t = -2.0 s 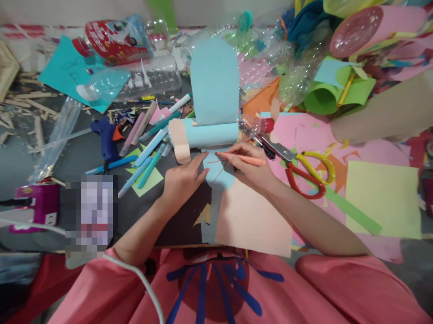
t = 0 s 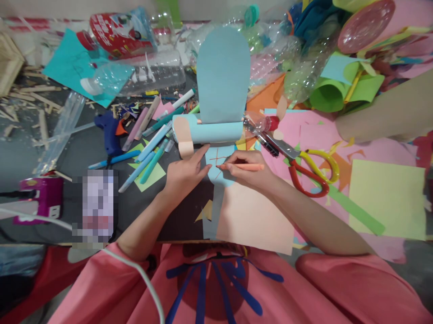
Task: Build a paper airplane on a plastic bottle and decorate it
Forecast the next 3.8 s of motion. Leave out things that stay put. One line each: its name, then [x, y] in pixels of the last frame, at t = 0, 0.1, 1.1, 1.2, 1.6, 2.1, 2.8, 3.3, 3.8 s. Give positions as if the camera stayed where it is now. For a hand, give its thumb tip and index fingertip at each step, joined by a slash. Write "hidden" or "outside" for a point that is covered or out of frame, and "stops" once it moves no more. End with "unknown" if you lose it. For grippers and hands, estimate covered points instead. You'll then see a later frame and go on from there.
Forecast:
orange marker: [243, 167] [243, 168] [249, 154] [246, 155] [245, 155] [252, 155] [254, 161] [252, 160] [241, 162]
right hand: [223, 167]/[227, 172] [224, 169]/[229, 175] [230, 149]/[231, 153] [227, 151]/[229, 154] [226, 152]/[228, 155] [234, 156]/[237, 161] [239, 167]/[246, 174] [241, 152]/[230, 166] [223, 161]/[220, 161]

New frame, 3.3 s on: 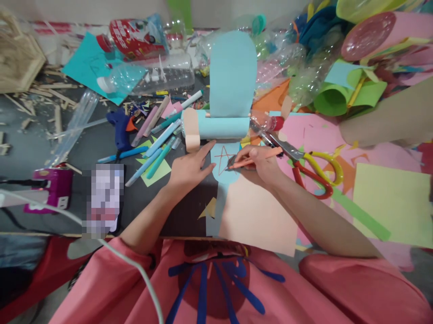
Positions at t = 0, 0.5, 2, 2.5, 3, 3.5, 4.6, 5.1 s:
orange marker: [257, 157] [246, 160] [239, 157] [244, 158] [249, 158] [252, 158] [251, 150] [250, 151]
right hand: [248, 149]/[235, 164] [229, 159]/[225, 160] [224, 158]/[219, 159] [229, 160]/[227, 164] [236, 164]/[236, 168] [239, 166]/[240, 171] [235, 147]/[236, 149] [235, 148]/[236, 150]

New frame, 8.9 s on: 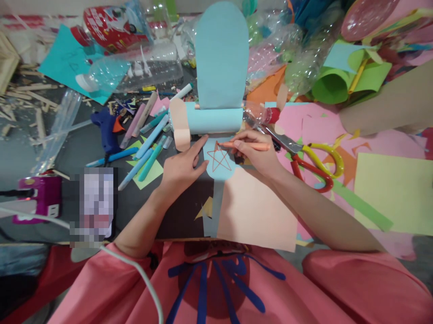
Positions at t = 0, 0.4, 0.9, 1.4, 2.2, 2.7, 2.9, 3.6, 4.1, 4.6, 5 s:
orange marker: [246, 146] [245, 148] [247, 145] [247, 147] [245, 146] [244, 145] [245, 145] [235, 155] stops
right hand: [230, 142]/[232, 146] [230, 146]/[233, 151] [231, 142]/[233, 147] [232, 146]/[235, 152] [230, 141]/[231, 145] [229, 141]/[230, 144] [229, 142]/[230, 145] [220, 156]/[216, 155] stops

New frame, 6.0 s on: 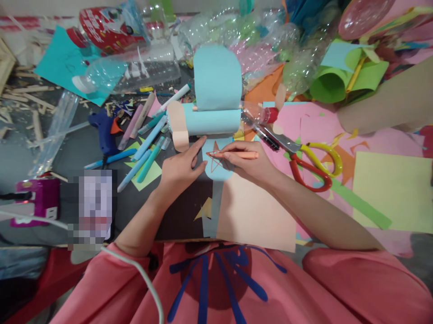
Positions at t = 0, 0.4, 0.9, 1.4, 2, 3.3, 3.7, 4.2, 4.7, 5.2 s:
orange marker: [235, 155] [236, 154] [236, 154] [237, 155] [238, 155] [238, 153] [239, 152] [245, 156] [241, 166] [241, 169]
right hand: [220, 154]/[220, 157] [220, 152]/[221, 156] [220, 152]/[221, 156] [221, 153]/[222, 158] [220, 154]/[223, 159] [222, 151]/[225, 156] [222, 150]/[226, 157] [229, 152]/[227, 153] [226, 166]/[222, 166] [226, 169]/[221, 171]

